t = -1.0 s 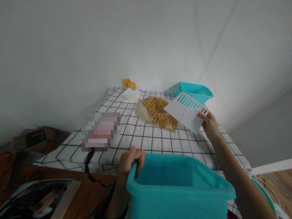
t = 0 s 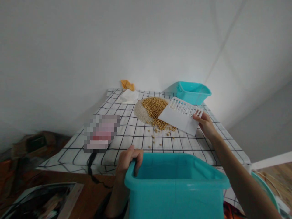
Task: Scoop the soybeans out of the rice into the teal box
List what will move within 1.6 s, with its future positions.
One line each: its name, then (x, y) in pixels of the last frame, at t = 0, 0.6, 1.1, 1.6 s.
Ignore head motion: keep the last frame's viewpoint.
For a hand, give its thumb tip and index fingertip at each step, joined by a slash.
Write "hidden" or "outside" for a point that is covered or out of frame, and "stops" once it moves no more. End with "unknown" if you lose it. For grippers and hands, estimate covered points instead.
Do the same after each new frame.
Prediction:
teal plastic box: (176, 181) (167, 181) stops
white slotted scraper: (181, 115) (169, 127) (162, 137) (164, 134)
left hand: (133, 142)/(134, 171) (128, 141)/(127, 169) (128, 142)/(126, 170) (126, 142)/(125, 169)
right hand: (192, 115)/(191, 113) (180, 125)/(178, 123) (173, 133)/(170, 130) (177, 129)/(174, 127)

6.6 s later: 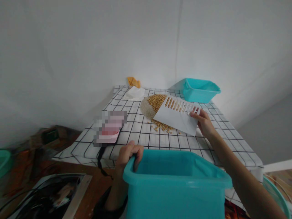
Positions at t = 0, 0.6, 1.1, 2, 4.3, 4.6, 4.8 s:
white slotted scraper: (178, 114) (175, 118) (173, 120) (170, 132) (185, 108) (180, 112) (182, 110)
right hand: (189, 113)/(189, 112) (186, 116)/(184, 115) (185, 118)/(183, 116) (182, 128)/(178, 126) (194, 109)/(195, 109) (191, 112)/(190, 111) (191, 112)/(191, 111)

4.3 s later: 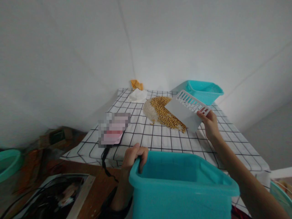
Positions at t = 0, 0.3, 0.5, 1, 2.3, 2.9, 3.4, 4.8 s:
teal plastic box: (182, 182) (181, 183) (180, 183) (178, 184) (166, 182) (166, 182) hidden hidden
white slotted scraper: (188, 110) (182, 114) (184, 112) (181, 115) (170, 134) (169, 134) (170, 135) (179, 123)
right hand: (197, 111)/(197, 111) (193, 114)/(193, 113) (193, 114)/(193, 113) (193, 115)/(193, 113) (183, 131)/(178, 128) (180, 130)/(177, 129) (182, 132)/(179, 130) (188, 120)/(189, 119)

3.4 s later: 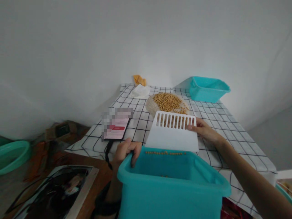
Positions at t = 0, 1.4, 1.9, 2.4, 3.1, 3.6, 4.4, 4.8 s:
teal plastic box: hidden hidden hidden (170, 186) (168, 184) (167, 170) (168, 173) (168, 174)
white slotted scraper: (173, 131) (183, 120) (185, 117) (193, 111) (206, 106) (201, 106) (194, 105) (199, 106)
yellow soybeans: (168, 102) (168, 102) (162, 102) (166, 107) (171, 107) stops
right hand: (186, 129)/(182, 127) (193, 117)/(194, 116) (197, 114)/(198, 114) (205, 110)/(207, 111) (215, 109)/(218, 110) (211, 107)/(210, 109) (203, 107)/(202, 110) (207, 107)/(207, 111)

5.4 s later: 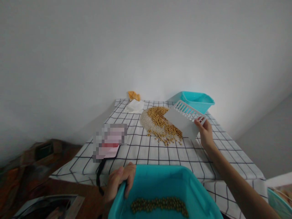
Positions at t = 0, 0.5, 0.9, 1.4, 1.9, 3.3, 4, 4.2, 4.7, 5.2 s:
teal plastic box: (163, 195) (163, 199) (163, 200) (163, 202) (164, 204) (179, 203) stops
white slotted scraper: (185, 119) (178, 128) (176, 129) (176, 129) (173, 137) (178, 149) (176, 138) (176, 146) (179, 130) (177, 134)
left hand: (122, 164)/(123, 199) (124, 163)/(124, 200) (124, 164)/(124, 200) (124, 163)/(125, 200) (126, 163)/(123, 200) (136, 164)/(137, 198) stops
right hand: (195, 120)/(196, 121) (189, 124)/(190, 126) (186, 126)/(186, 126) (186, 126)/(186, 126) (183, 130)/(181, 129) (189, 145)/(187, 145) (185, 135)/(185, 133) (186, 142)/(184, 140) (190, 130)/(190, 130) (187, 132)/(186, 131)

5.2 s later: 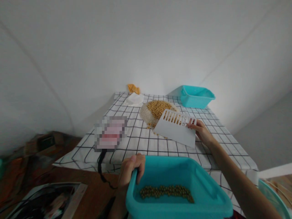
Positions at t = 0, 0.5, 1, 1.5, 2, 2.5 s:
white slotted scraper: (177, 127) (175, 130) (176, 129) (173, 134) (173, 141) (178, 128)
right hand: (186, 126)/(185, 125) (186, 128)/(185, 128) (186, 127)/(186, 126) (184, 131)/(180, 129) (184, 137)/(182, 136) (190, 127)/(190, 126)

